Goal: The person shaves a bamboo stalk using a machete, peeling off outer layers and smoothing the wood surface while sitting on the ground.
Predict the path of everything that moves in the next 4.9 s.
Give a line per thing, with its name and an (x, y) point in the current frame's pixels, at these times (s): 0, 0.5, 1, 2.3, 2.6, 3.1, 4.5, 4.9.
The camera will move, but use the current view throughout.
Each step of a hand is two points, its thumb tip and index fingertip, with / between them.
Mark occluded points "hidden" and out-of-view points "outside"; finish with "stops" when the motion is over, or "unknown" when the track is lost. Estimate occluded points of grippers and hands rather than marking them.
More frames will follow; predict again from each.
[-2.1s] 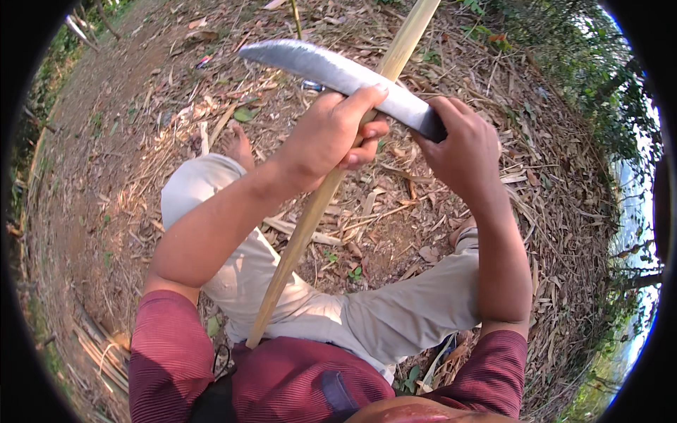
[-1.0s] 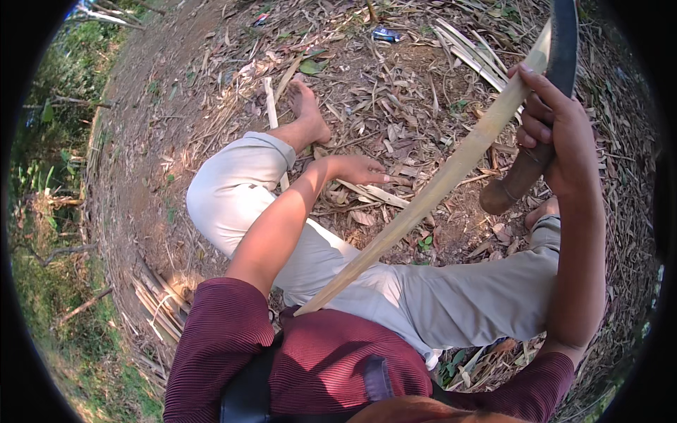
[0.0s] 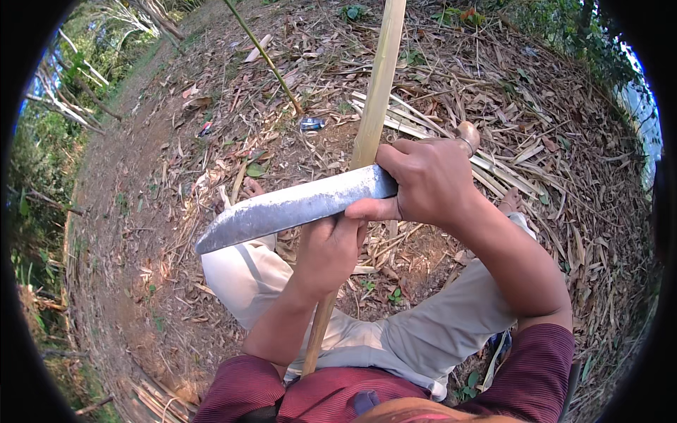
machete with wooden handle: (354, 188) (354, 198) (424, 65) (351, 247) (347, 239) (434, 116) (322, 252) (353, 235)
long split bamboo strip: (361, 169) (361, 172) (356, 169) (354, 223) (347, 216) (358, 218) (333, 211) (350, 209)
left hand: (355, 196)/(356, 217) (360, 210)/(363, 200) (356, 184)/(372, 194) (345, 263)/(339, 233) (339, 252)/(334, 235) (340, 247)/(353, 242) (315, 233)/(329, 246) (327, 222)/(350, 241)
right hand: (352, 211)/(396, 169) (357, 220)/(405, 182) (436, 78)/(458, 133) (350, 269)/(389, 232) (352, 259)/(385, 215) (436, 131)/(448, 170) (326, 271)/(366, 237) (350, 259)/(394, 212)

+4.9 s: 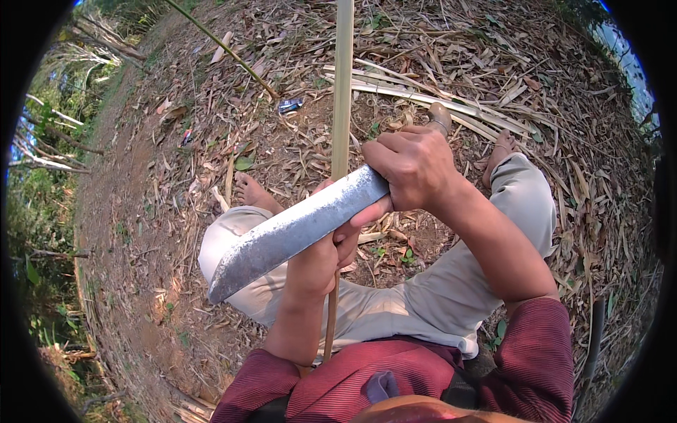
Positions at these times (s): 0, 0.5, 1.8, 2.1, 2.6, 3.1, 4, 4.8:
machete with wooden handle: (349, 197) (396, 52) (360, 86) (323, 173) (372, 28) (374, 97) (354, 81) outside
long split bamboo strip: (340, 169) (367, 168) (337, 166) (329, 158) (341, 175) (300, 158) (349, 122) (376, 124)
left hand: (319, 187)/(347, 203) (346, 216)/(358, 241) (323, 208)/(346, 213) (310, 180)/(319, 184) (321, 209)/(328, 206) (291, 182)/(302, 179) (350, 121)/(364, 137) (370, 130)/(385, 156)
right hand: (351, 222)/(387, 166) (397, 69)/(439, 96) (366, 96)/(406, 107) (324, 192)/(363, 163) (377, 69)/(414, 90) (358, 100)/(414, 119) (370, 88)/(397, 73) (429, 17)/(445, 41)

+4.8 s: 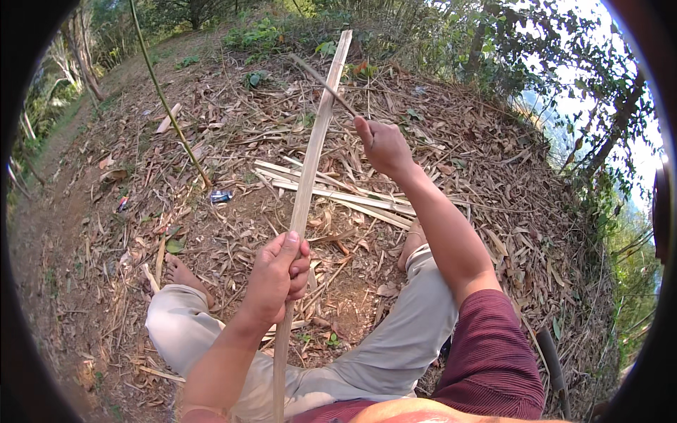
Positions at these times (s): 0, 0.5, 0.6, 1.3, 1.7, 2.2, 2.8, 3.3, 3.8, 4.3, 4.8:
machete with wooden handle: (349, 110) (330, 132) (322, 136) (264, 226) (292, 215) (265, 221) (258, 231) (333, 252) (338, 237) (340, 234) (338, 231)
long split bamboo strip: (297, 227) (248, 218) (216, 209) (117, 193) (117, 192) (106, 184) (92, 178) (91, 151) (142, 292) (158, 265) (188, 263)
left hand: (292, 233)/(304, 253) (250, 208)/(262, 211) (219, 192)/(233, 196) (62, 189)/(68, 182) (69, 194)/(77, 178) (76, 166)/(87, 163) (73, 166)/(88, 167) (93, 146)/(101, 157) (191, 285)/(178, 271) (189, 268)/(187, 260) (205, 277)/(191, 283)
right hand: (348, 131)/(359, 149) (327, 141)/(339, 170) (322, 145)/(336, 174) (259, 252)/(274, 259) (284, 214)/(293, 234) (273, 229)/(286, 230) (268, 238)/(282, 236) (324, 262)/(328, 254) (339, 237)/(345, 236) (343, 232)/(346, 232) (340, 231)/(347, 232)

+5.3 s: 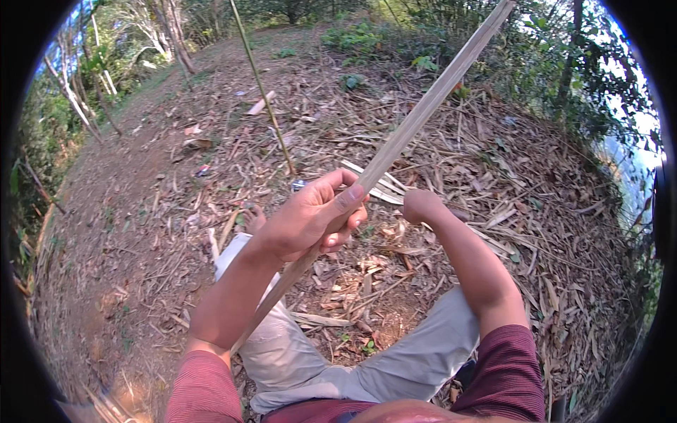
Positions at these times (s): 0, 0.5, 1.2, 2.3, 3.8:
machete with wooden handle: (423, 203) (441, 142) (354, 211) (407, 165) (356, 201)
long split bamboo strip: (354, 196) (339, 221) (333, 232) (328, 242) (329, 223)
left hand: (353, 184)/(360, 198) (336, 200)/(348, 214) (334, 214)/(340, 234) (328, 239)/(331, 257) (336, 219)/(340, 234)
right hand: (409, 212)/(410, 210) (428, 149)/(433, 170) (364, 207)/(395, 191) (409, 173)/(433, 181) (372, 211)/(400, 186)

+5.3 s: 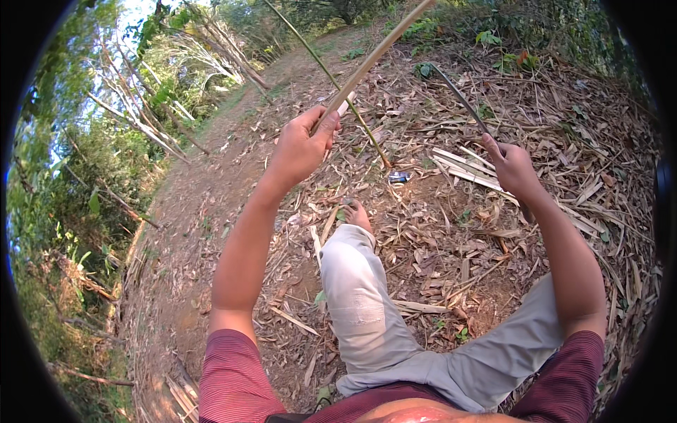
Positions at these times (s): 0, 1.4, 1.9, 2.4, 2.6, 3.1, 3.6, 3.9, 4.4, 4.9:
machete with wooden handle: (481, 127) (461, 176) (469, 258) (448, 282) (454, 286) (480, 283) (443, 319) (451, 316) (487, 285) (487, 264)
long split bamboo strip: (326, 116) (398, 236) (439, 262) (443, 287) (443, 298) (454, 306) (428, 338) (430, 337) (438, 336) (398, 293)
left hand: (338, 117)/(335, 132) (401, 240)/(394, 254) (442, 240)/(451, 247) (451, 273)/(453, 276) (452, 295)/(450, 288) (466, 293)/(470, 303) (441, 325)/(445, 327) (450, 318)/(450, 327) (454, 317)/(453, 320) (386, 340)/(395, 331)
right hand: (484, 137)/(499, 169) (452, 198)/(459, 189) (465, 272)/(479, 276) (444, 293)/(472, 284) (451, 298)/(476, 290) (483, 288)/(488, 306) (443, 320)/(456, 333) (456, 312)/(470, 321) (474, 289)/(482, 303) (472, 252)/(476, 265)

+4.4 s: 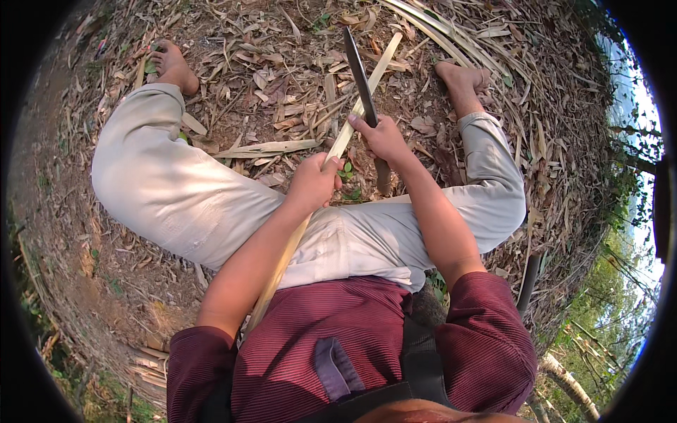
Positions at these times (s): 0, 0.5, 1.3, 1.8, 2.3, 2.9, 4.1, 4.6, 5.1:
machete with wooden handle: (369, 109) (376, 85) (327, 170) (354, 165) (376, 113) (309, 153) (318, 151) (324, 140) (329, 120)
long split bamboo strip: (317, 185) (241, 153) (210, 241) (243, 239) (195, 229) (204, 214) (289, 236) (283, 228) (269, 221)
left hand: (333, 157)/(332, 160) (252, 265)/(258, 224) (123, 383)/(177, 324) (143, 382)/(217, 333) (77, 329)/(159, 290) (69, 322)/(154, 285) (212, 381)/(286, 320) (208, 377)/(281, 325) (178, 343)/(251, 306)
right hand: (352, 115)/(366, 132) (349, 67)/(358, 87) (298, 174)/(282, 167) (310, 209)/(296, 172) (354, 135)/(361, 109) (330, 210)/(328, 174) (333, 180)/(338, 182) (334, 162)/(338, 163) (338, 150)/(342, 148)

